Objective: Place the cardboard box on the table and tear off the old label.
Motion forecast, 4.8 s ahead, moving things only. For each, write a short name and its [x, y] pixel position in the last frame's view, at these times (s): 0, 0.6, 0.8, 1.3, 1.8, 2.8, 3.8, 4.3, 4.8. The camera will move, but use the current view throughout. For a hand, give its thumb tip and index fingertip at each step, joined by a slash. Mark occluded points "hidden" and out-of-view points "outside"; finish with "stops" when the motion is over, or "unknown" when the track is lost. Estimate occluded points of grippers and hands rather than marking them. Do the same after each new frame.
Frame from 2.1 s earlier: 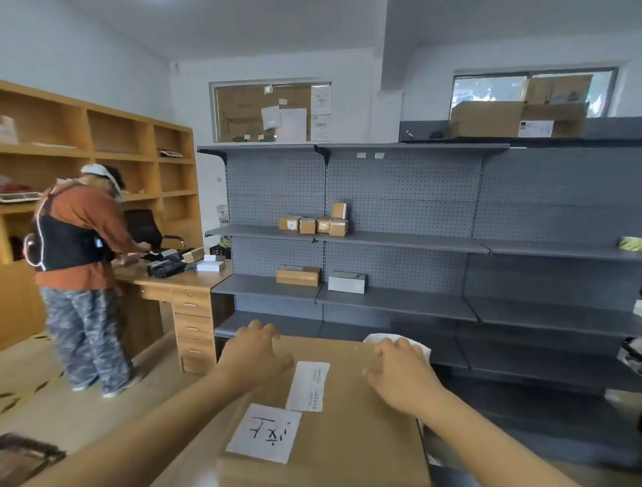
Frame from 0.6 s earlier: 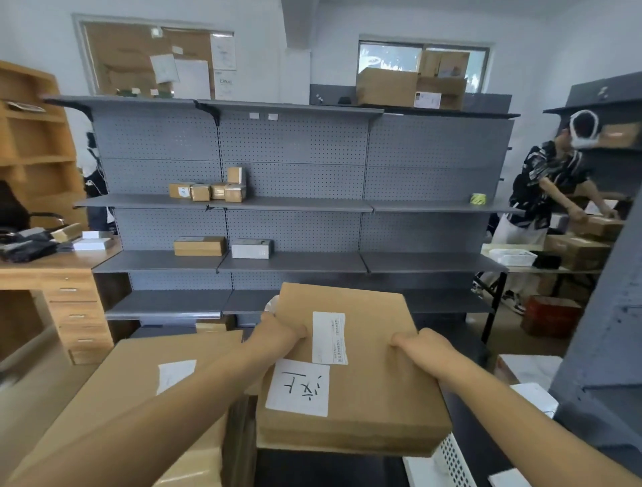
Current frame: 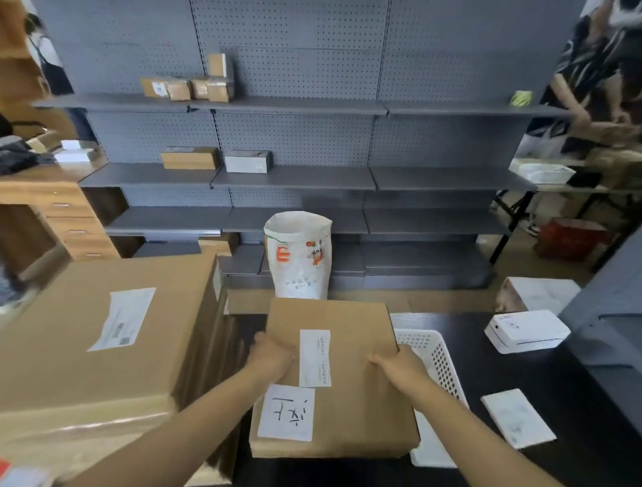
cardboard box with handwritten note: [333, 377] [334, 422] [335, 418] [348, 404] stops
narrow old shipping label: [315, 357] [315, 357] [315, 357] [315, 357] [315, 357] [320, 365] [320, 370] [320, 377] [323, 379]
left hand: [297, 348]/[273, 341] [295, 397]/[273, 389] [297, 395]/[275, 385] [314, 377]/[290, 372] [313, 380]/[288, 365] [319, 405]/[304, 375] [319, 405]/[303, 375] [310, 405]/[303, 376] [311, 407]/[304, 377]
right hand: [371, 353]/[379, 354] [364, 403]/[385, 393] [372, 391]/[389, 386] [388, 371]/[396, 371] [386, 374]/[395, 359] [339, 368]/[342, 371] [336, 367]/[339, 368] [339, 382]/[334, 370] [332, 367]/[328, 369]

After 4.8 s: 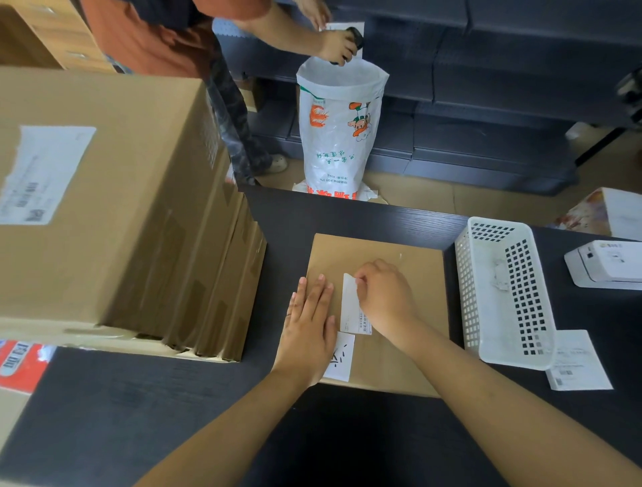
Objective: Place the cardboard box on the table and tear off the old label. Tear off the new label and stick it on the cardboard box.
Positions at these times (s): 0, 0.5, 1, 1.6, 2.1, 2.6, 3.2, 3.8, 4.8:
narrow old shipping label: [354, 305] [352, 315] [380, 337] [551, 335] hidden hidden hidden [491, 334] [491, 334]
folded strip of printed labels: [579, 360] [579, 360] [579, 360] [579, 360] [579, 360] [579, 360] [579, 360] [588, 361] [608, 352]
left hand: [330, 313]/[326, 279] [326, 313]/[325, 280] [326, 313]/[324, 279] [338, 311]/[334, 280] [368, 327]/[363, 302] [437, 318]/[432, 283] [607, 331]/[599, 295] [608, 375]/[594, 333] [635, 362]/[614, 326]
right hand: [362, 273]/[357, 273] [365, 320]/[358, 305] [401, 313]/[393, 320] [546, 327]/[544, 321] [499, 337]/[489, 328] [537, 319]/[523, 321] outside outside/[638, 340] outside/[637, 345]

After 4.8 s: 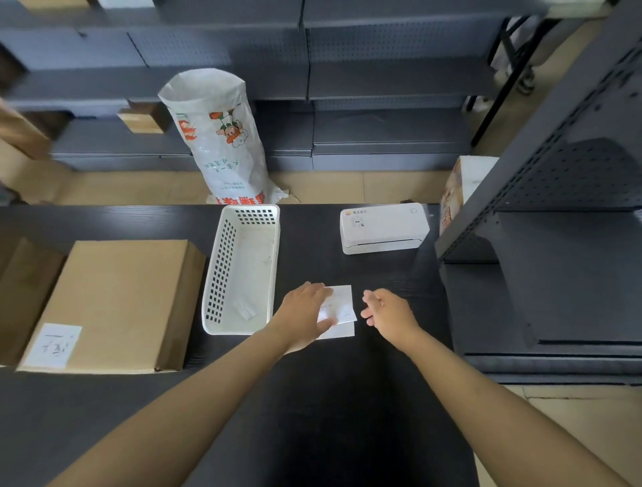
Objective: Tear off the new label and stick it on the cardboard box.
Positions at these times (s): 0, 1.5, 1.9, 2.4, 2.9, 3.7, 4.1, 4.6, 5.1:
square new shipping label: hidden [331, 442] [335, 445] [333, 437] [328, 450] [335, 444] [334, 442] [339, 433] [325, 415]
folded strip of printed labels: [335, 310] [323, 366] [329, 365] [324, 363] [323, 371] [327, 375] [325, 373] [326, 366] [332, 352]
left hand: [334, 315]/[332, 285] [347, 422]/[341, 390] [350, 425]/[345, 389] [337, 402]/[341, 396] [334, 410]/[339, 405] [338, 419]/[335, 400] [335, 416]/[331, 403] [339, 415]/[335, 400] [313, 422]/[317, 413]
right hand: [368, 292]/[365, 300] [341, 398]/[341, 389] [346, 396]/[348, 385] [349, 393]/[346, 390] [348, 401]/[339, 401] [336, 419]/[344, 394] [337, 403]/[340, 388] [346, 390]/[350, 377] [361, 369]/[362, 361]

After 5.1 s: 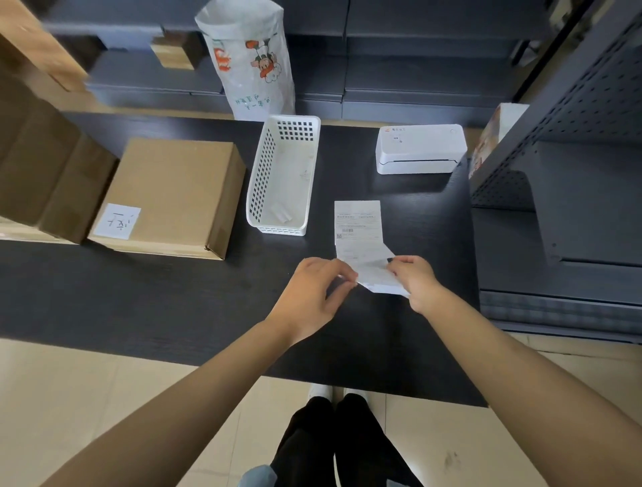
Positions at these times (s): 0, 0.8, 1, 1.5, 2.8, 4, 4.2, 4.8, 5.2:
square new shipping label: [361, 279] [333, 310] [338, 320] [320, 316] [2, 181] [44, 129] stops
folded strip of printed labels: [364, 249] [368, 267] [370, 266] [366, 249] [361, 263] stops
left hand: [350, 283]/[354, 278] [320, 245]/[319, 245] [326, 253]/[324, 252] [316, 255]/[314, 255] [135, 202]/[132, 199] [135, 183]/[142, 174] [148, 187]/[160, 164] [137, 183]/[134, 154] [122, 184]/[127, 186]
right hand: [390, 265]/[391, 259] [398, 306]/[393, 299] [396, 287]/[381, 270] [391, 264]/[376, 245] [193, 188]/[195, 191] [182, 181]/[194, 160] [166, 193]/[170, 162] [179, 184]/[198, 155] [206, 189]/[239, 192]

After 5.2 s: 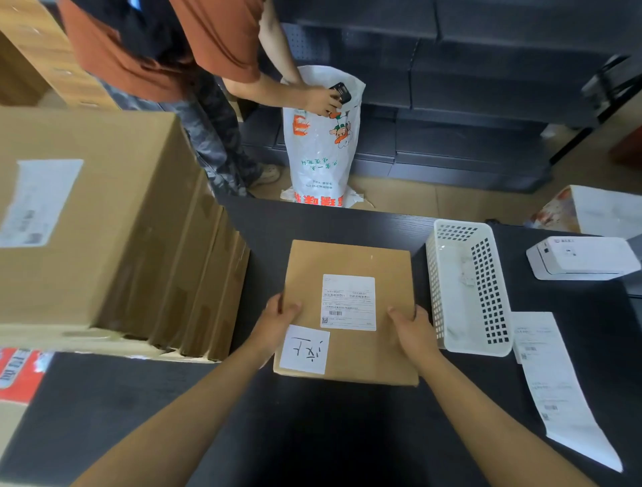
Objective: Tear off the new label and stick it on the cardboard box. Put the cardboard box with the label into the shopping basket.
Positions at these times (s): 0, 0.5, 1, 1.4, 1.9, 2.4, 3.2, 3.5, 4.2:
cardboard box with handwritten note: [347, 311] [344, 299] [387, 311] outside outside hidden outside outside outside
left hand: [299, 300]/[286, 293] [298, 283]/[286, 275] [331, 278]/[305, 266] outside outside outside outside outside outside
right hand: [391, 306]/[411, 302] [391, 294]/[408, 292] [455, 302]/[464, 293] outside unknown

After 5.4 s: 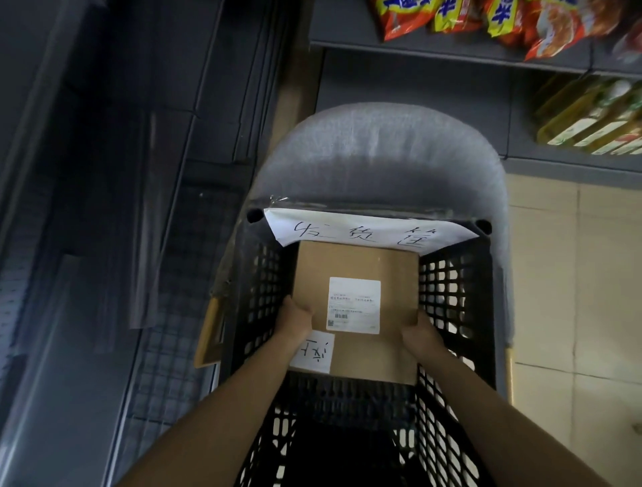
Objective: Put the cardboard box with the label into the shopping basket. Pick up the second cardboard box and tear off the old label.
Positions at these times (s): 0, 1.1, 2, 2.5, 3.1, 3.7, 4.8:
cardboard box with handwritten note: [355, 311] [349, 368] hidden hidden hidden hidden hidden
left hand: [307, 310]/[303, 299] [307, 273]/[306, 241] unknown
right hand: [404, 327]/[409, 309] [449, 281]/[425, 267] unknown

